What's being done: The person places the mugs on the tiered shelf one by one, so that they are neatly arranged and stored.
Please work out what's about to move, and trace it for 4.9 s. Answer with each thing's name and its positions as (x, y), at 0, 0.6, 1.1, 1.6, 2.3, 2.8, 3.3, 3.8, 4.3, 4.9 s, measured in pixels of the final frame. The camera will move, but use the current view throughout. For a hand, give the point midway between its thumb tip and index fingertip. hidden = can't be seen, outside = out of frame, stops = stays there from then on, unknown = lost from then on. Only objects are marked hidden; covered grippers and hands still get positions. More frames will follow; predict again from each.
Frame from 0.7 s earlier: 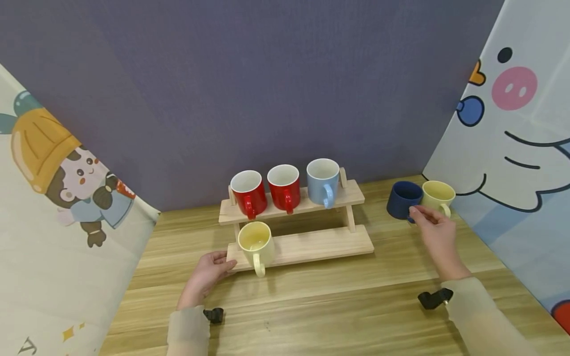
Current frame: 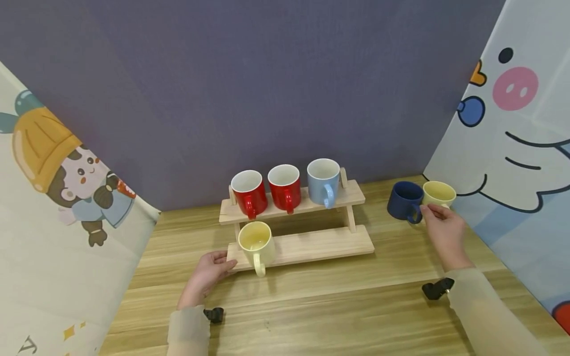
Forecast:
dark blue mug: (404, 200) (404, 200) (404, 200) (403, 200) (403, 203) (402, 206) (391, 218) (369, 231) (336, 238) (298, 241)
right hand: (431, 206) (421, 210) (416, 208) (413, 209) (413, 212) (411, 219) (400, 233) (379, 249) (343, 257) (301, 260)

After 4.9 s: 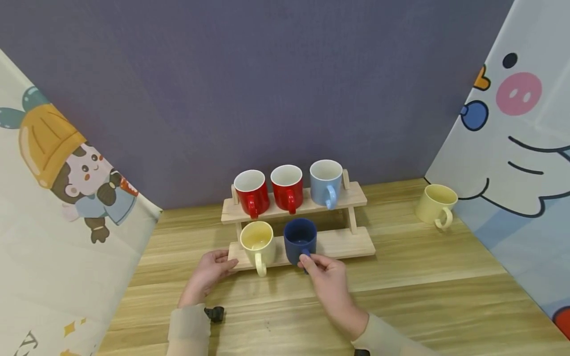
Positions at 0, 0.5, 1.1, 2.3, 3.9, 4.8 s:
right hand: (303, 261) (294, 258) (296, 257) (361, 232) (463, 204) (457, 213)

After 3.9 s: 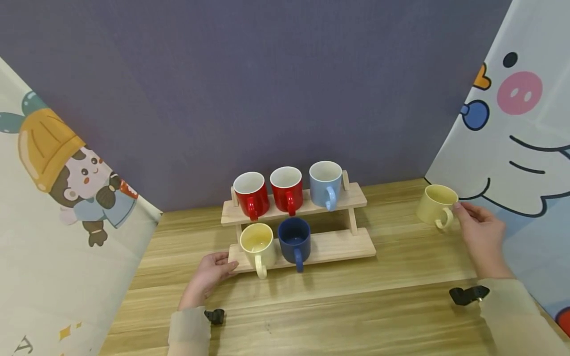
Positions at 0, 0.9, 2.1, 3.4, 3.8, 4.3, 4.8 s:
pale yellow mug: (437, 204) (437, 204) (437, 204) (413, 212) (390, 220) (355, 232) hidden
right hand: (464, 204) (458, 214) (446, 215) (424, 224) (401, 233) (365, 245) unknown

